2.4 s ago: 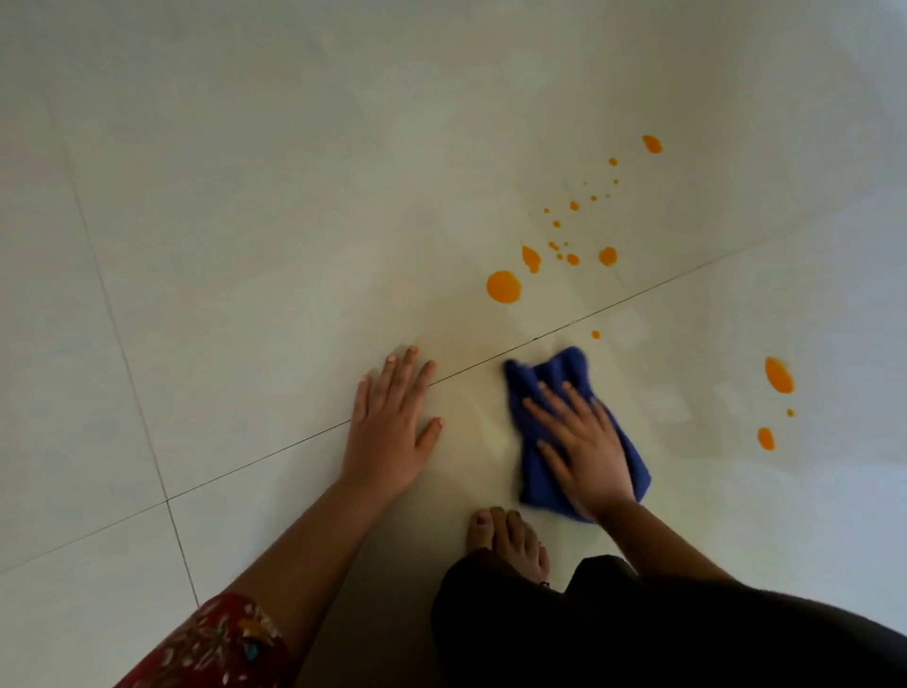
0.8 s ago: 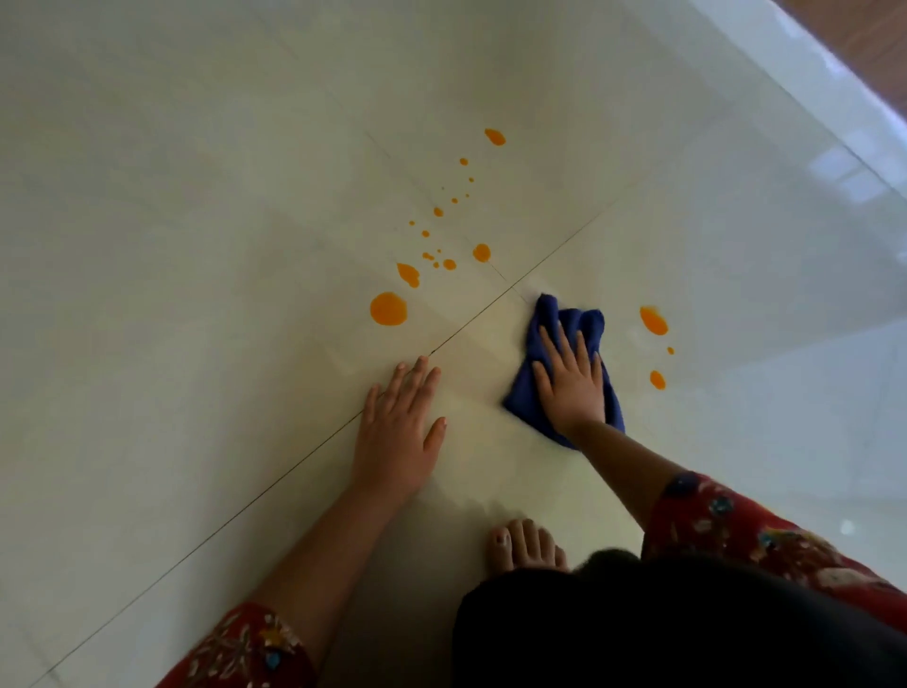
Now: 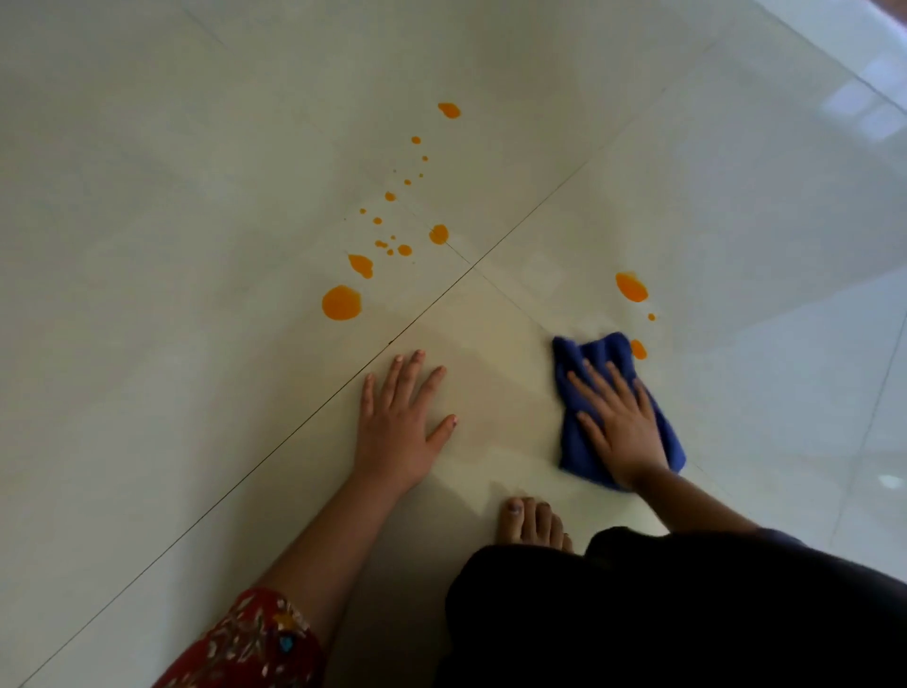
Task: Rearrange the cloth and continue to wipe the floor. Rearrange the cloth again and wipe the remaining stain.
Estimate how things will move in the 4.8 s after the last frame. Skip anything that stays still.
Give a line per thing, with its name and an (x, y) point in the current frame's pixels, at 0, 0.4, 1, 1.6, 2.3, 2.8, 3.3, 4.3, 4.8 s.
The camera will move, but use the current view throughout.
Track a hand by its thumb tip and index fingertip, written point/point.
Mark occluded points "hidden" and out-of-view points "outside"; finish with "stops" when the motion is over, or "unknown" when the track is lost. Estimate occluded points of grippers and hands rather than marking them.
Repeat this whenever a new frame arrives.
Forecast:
blue cleaning cloth: (612, 414) (580, 426) (632, 400) (627, 355) (596, 371) (561, 308) (547, 289) (640, 252) (552, 316)
left hand: (454, 416)/(438, 367) (461, 397)/(446, 352) (481, 387)/(468, 349) (510, 393)/(502, 345) (507, 367)/(493, 320) (504, 357)/(479, 308) (497, 346)/(470, 305) (500, 345)/(487, 314) (551, 338)/(539, 325)
right hand: (581, 410)/(573, 373) (553, 438)/(535, 401) (602, 395)/(602, 361) (596, 342)/(606, 312) (563, 370)/(563, 334) (535, 317)/(524, 289) (518, 295)/(509, 266) (618, 234)/(636, 218) (576, 293)/(530, 296)

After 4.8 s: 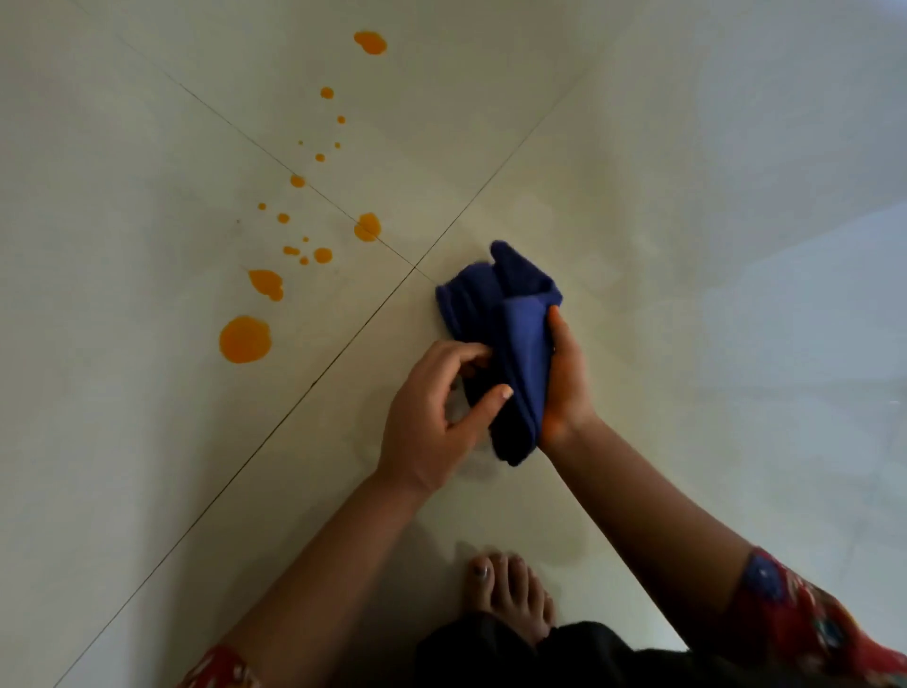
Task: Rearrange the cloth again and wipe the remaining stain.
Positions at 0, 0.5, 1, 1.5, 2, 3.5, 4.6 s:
blue cleaning cloth: (510, 340) (457, 368) (454, 361) (465, 365) (477, 364) (675, 311) (545, 198)
left hand: (506, 382)/(493, 357) (479, 365)/(483, 361) (468, 365)/(469, 327) (325, 321)/(412, 330) (415, 364)/(424, 338) (476, 401)/(457, 324) (474, 401)/(458, 325)
right hand: (542, 303)/(484, 309) (522, 313)/(446, 327) (491, 328)/(482, 301) (522, 322)/(508, 304) (542, 369)/(541, 355) (662, 291)/(690, 263) (508, 182)/(511, 143)

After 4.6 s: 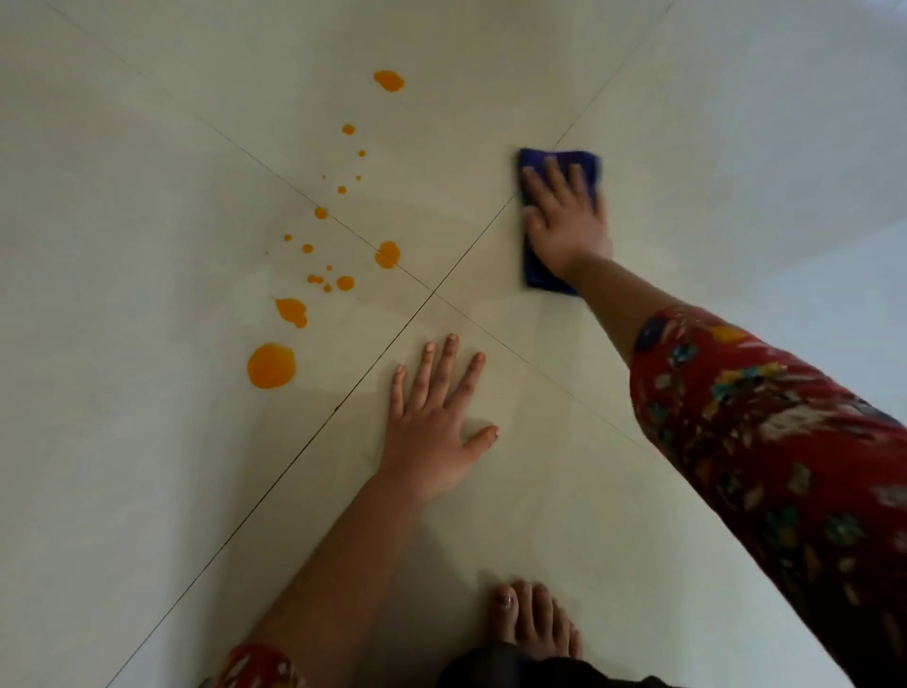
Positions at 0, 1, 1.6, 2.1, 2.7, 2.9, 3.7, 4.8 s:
blue cleaning cloth: (561, 221) (464, 411) (369, 517) (361, 423) (381, 386) (319, 427) (351, 363) (383, 227)
left hand: (494, 425)/(477, 349) (284, 525)/(326, 446) (174, 539)/(175, 458) (165, 548)/(184, 489) (146, 407)/(133, 356) (165, 391)/(153, 346) (154, 386)/(129, 353) (292, 236)/(267, 201)
right hand: (525, 207)/(527, 170) (431, 420)/(413, 371) (371, 543)/(312, 523) (323, 455)/(312, 390) (361, 425)/(313, 398) (297, 476)/(238, 467) (314, 389)/(278, 353) (344, 233)/(323, 196)

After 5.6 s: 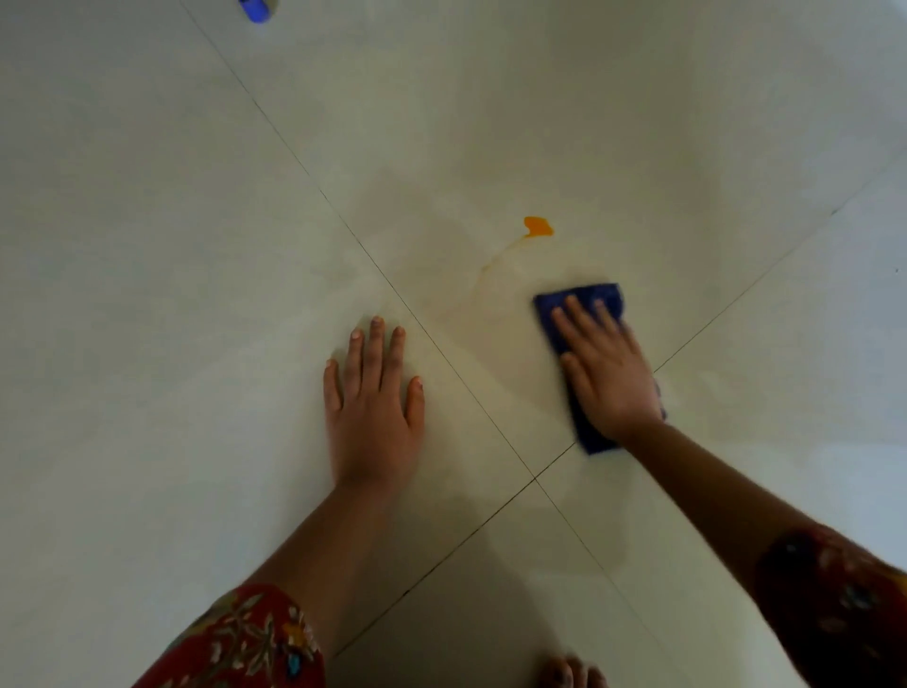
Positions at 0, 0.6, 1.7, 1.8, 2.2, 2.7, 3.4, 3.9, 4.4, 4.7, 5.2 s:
blue cleaning cloth: (599, 367) (593, 291) (590, 342) (653, 370) (620, 245) (556, 157) (554, 260) (579, 306) (527, 393) (559, 352) (500, 355)
left hand: (409, 378)/(390, 330) (408, 281)/(392, 241) (423, 281)/(409, 234) (422, 282)/(408, 235) (422, 279)/(407, 234) (421, 279)/(406, 234) (420, 282)/(404, 236) (421, 284)/(405, 238) (422, 282)/(407, 237) (352, 346)/(334, 293) (278, 426)/(264, 374)
right hand: (565, 352)/(559, 309) (565, 279)/(554, 242) (578, 331)/(563, 298) (634, 349)/(637, 317) (595, 222)/(611, 190) (528, 137)/(539, 108) (526, 254)/(516, 220) (552, 302)/(544, 263) (483, 385)/(485, 337) (522, 333)/(526, 294) (466, 362)/(441, 327)

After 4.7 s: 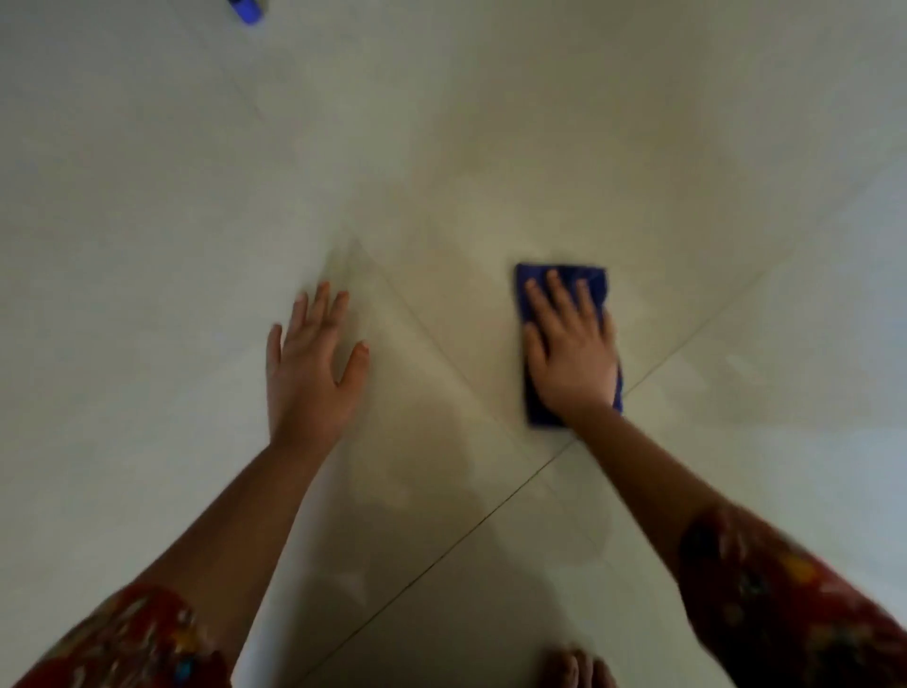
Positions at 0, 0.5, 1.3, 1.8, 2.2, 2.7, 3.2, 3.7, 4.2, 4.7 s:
blue cleaning cloth: (568, 345) (506, 349) (507, 282) (499, 403) (292, 582) (361, 308) (256, 342) (154, 660) (288, 459) outside
left hand: (361, 344)/(342, 292) (293, 422)/(279, 372) (300, 466)/(277, 400) (231, 616)/(218, 522) (190, 625)/(171, 551) (149, 597)/(112, 537) outside outside outside/(3, 667) outside
right hand: (529, 326)/(534, 287) (472, 357)/(448, 323) (460, 278)/(459, 236) (455, 408)/(452, 345) (239, 626)/(214, 564) (312, 305)/(323, 255) (201, 361)/(195, 311) outside (254, 466)/(234, 414) outside

